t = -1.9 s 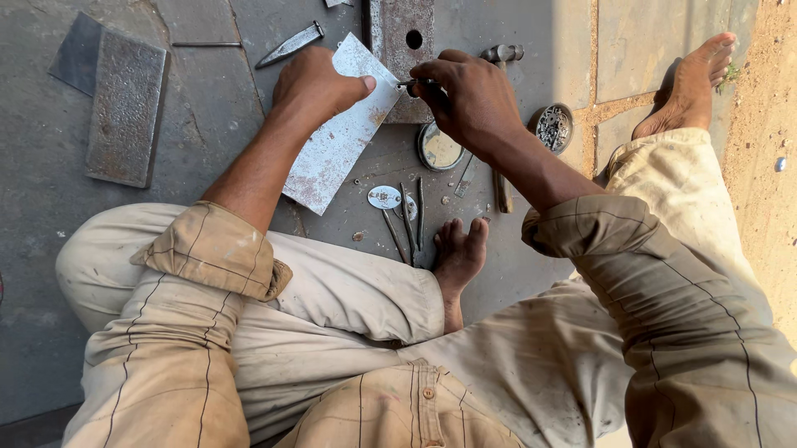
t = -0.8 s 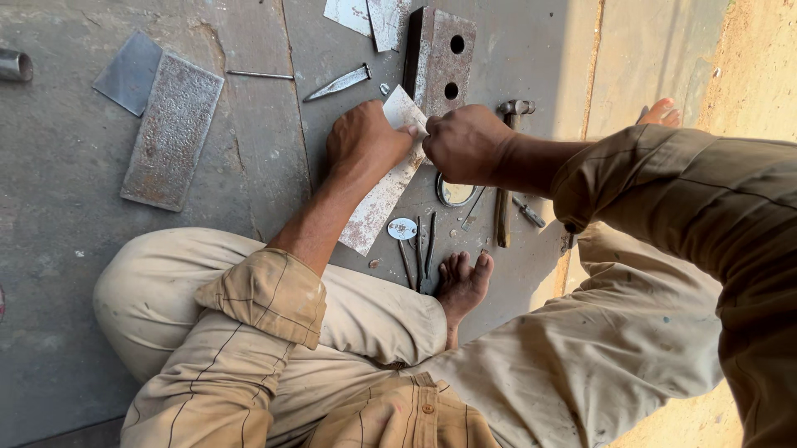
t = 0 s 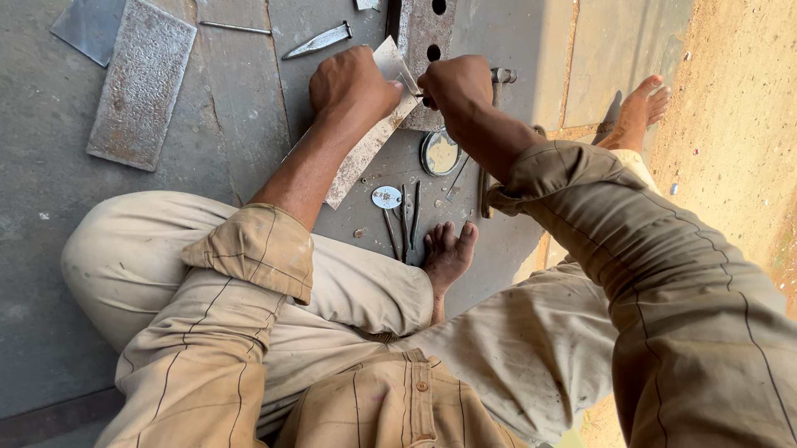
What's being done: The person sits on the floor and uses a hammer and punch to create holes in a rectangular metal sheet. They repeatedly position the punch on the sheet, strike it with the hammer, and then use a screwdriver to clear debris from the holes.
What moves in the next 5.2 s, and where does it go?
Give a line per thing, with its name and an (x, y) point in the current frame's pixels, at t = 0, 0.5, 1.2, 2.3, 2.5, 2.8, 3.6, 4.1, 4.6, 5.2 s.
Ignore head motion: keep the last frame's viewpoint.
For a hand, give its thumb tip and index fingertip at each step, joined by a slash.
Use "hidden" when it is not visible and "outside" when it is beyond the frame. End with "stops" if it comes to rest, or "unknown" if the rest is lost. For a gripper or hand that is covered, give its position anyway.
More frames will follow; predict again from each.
rectangular rust-speckled metal sheet: (361, 131) (359, 127) (365, 131) (340, 127) (342, 128) (343, 130) (355, 126) (463, 159) (482, 200) (468, 192)
small T-handle tap wrench: (427, 100) (430, 99) (423, 98) (420, 102) (421, 102) (423, 102) (426, 103) (527, 172) (539, 195) (528, 189)
left hand: (394, 91)/(364, 71) (395, 91)/(362, 75) (391, 95)/(363, 83) (378, 90)/(343, 74) (378, 91)/(344, 72) (382, 95)/(349, 76) (387, 90)/(353, 67) (467, 165)/(454, 156) (480, 215)/(504, 193) (457, 207)/(491, 182)
right hand: (425, 82)/(427, 97) (431, 103)/(427, 64) (430, 104)/(444, 121) (389, 92)/(420, 15) (447, 127)/(422, 98) (418, 110)/(440, 112) (425, 89)/(447, 104) (535, 205)/(549, 186) (561, 242)/(557, 207) (566, 226)/(542, 186)

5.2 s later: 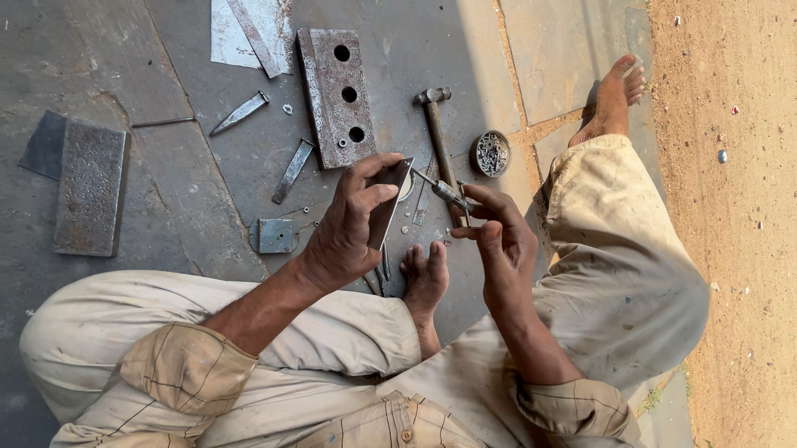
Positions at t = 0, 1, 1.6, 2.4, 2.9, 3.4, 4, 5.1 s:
rectangular rust-speckled metal sheet: (389, 209) (395, 217) (382, 227) (352, 229) (355, 231) (301, 199) (337, 192) (428, 96)
small T-handle tap wrench: (446, 192) (449, 201) (439, 196) (414, 179) (413, 190) (423, 200) hidden (323, 256)
left hand: (394, 227)/(393, 193) (400, 226)/(397, 196) (392, 205)/(396, 180) (362, 189)/(364, 165) (362, 191)/(366, 165) (301, 150)/(310, 126) (312, 120)/(352, 116) (183, 114)/(176, 90)
right hand: (487, 218)/(466, 185) (460, 218)/(440, 205) (442, 218)/(435, 203) (452, 198)/(459, 166) (448, 204)/(456, 170) (451, 224)/(433, 212) (370, 247)/(363, 221) (456, 107)/(445, 116)

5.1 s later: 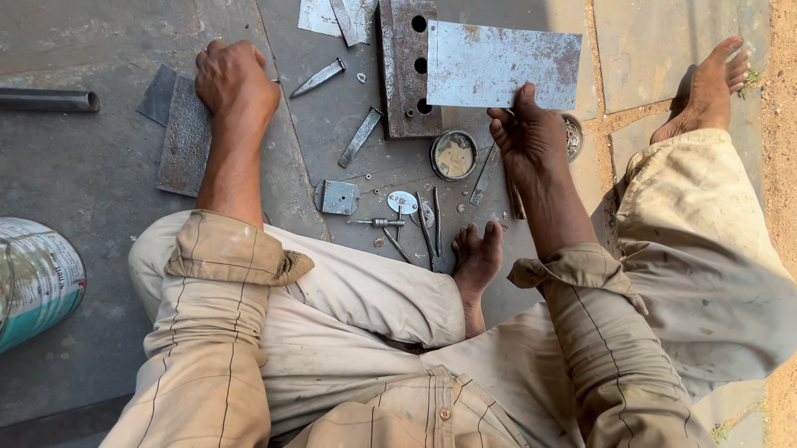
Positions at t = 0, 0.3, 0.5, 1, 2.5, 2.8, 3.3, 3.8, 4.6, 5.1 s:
rectangular rust-speckled metal sheet: (503, 66) (489, 50) (479, 51) (475, 54) (468, 69) stops
ball-peen hammer with wooden handle: (514, 187) hidden hidden hidden (573, 158) (569, 153) (468, 156) (519, 151) (469, 155) (465, 156)
thin nail-like steel punch: hidden hidden hidden (406, 73) (411, 96) (417, 104) stops
left hand: (266, 80)/(262, 57) (258, 75)/(240, 59) (292, 35)/(289, 22) (410, 80)/(408, 79) (414, 89)/(417, 92) (418, 98)/(420, 102) (405, 108)/(418, 108) (403, 107)/(419, 106) (409, 104)/(416, 107) (409, 102)/(417, 106)
right hand: (530, 84)/(517, 93) (488, 77)/(477, 93) (477, 82)/(470, 95) (486, 88)/(486, 102) (567, 139)/(564, 148) (561, 200)/(532, 218) (467, 212)/(474, 234) (487, 220)/(484, 231) (459, 212)/(471, 222) (455, 212)/(468, 224)

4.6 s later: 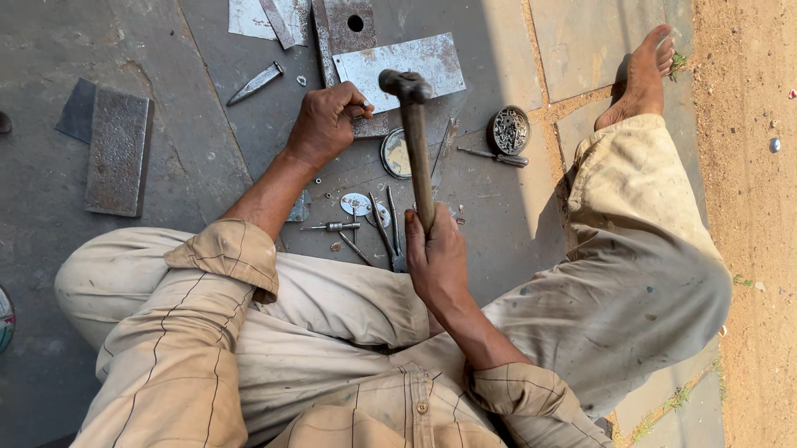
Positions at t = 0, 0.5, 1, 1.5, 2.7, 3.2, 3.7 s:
rectangular rust-speckled metal sheet: (400, 75) (400, 75) (400, 75) (400, 75) (389, 62) (371, 85) (375, 88)
ball-peen hammer with wooden handle: (417, 152) (413, 153) (394, 180) (379, 275) stops
thin nail-like steel punch: (366, 108) (366, 108) (362, 108) (315, 37) hidden (294, 47) (350, 95)
left hand: (356, 104)/(363, 107) (356, 102)/(363, 105) (363, 107)/(363, 104) (316, 40)/(321, 49) (309, 41)/(314, 40) (292, 40)/(286, 47) (352, 89)/(352, 87)
right hand: (413, 209)/(426, 218) (409, 209)/(424, 219) (396, 227)/(402, 256) (433, 174)/(424, 172) (452, 111)/(446, 102) (435, 108)/(426, 104) (420, 119)/(417, 109)

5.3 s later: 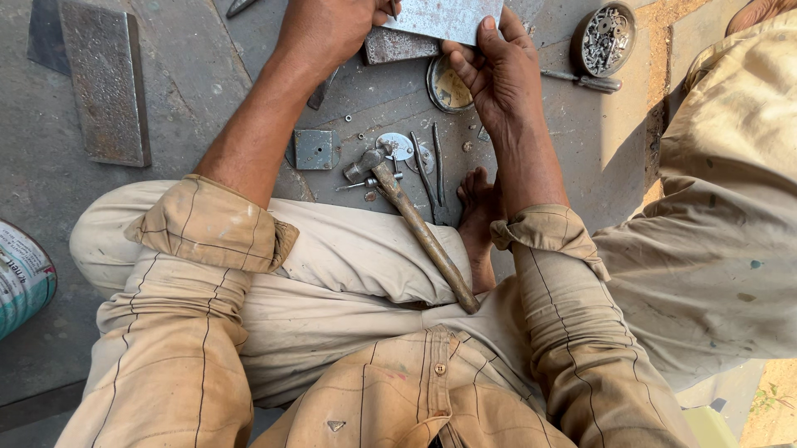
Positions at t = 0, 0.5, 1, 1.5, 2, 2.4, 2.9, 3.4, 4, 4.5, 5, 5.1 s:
rectangular rust-speckled metal sheet: (436, 10) outside outside outside outside outside outside outside outside outside outside outside
ball-peen hammer with wooden handle: (417, 228) (417, 228) (439, 175) (525, 87) (451, 90) (442, 90) (439, 91) (413, 185) (410, 220) stops
thin nail-like steel punch: (390, 12) (387, 7) outside (399, 8) (392, 4) outside (387, 1) outside outside outside outside outside
left hand: outside/(398, 7) outside/(391, 8) outside outside outside outside outside outside outside outside outside outside
right hand: (490, 21)/outside (477, 80)/(474, 89) (437, 205)/(448, 190) (478, 147)/(493, 142) (443, 132)/(461, 140) (438, 129)/(460, 138) (438, 133)/(458, 147) (417, 192)/(414, 219) (527, 39)/(518, 60) (483, 21)/(479, 38) outside/(454, 0) outside

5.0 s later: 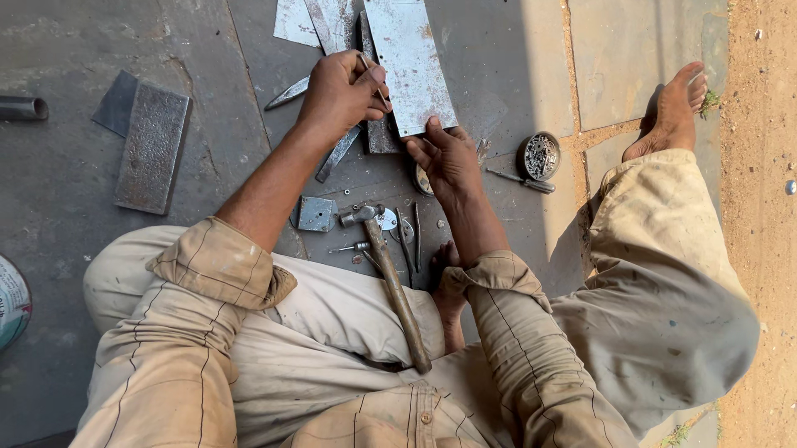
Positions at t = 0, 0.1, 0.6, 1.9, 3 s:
ball-peen hammer with wooden handle: (394, 286) (394, 286) (394, 286) (466, 223) (444, 175)
thin nail-like steel punch: (374, 80) (381, 82) (392, 103) (390, 104) (394, 117)
left hand: (382, 65)/(379, 79) (392, 75)/(389, 87) (400, 101)/(402, 103) (398, 101)/(396, 107) (392, 116)/(397, 113)
right hand: (434, 117)/(432, 122) (432, 120)/(437, 121) (427, 122)/(434, 120) (444, 255)/(441, 255) (431, 212)/(444, 219)

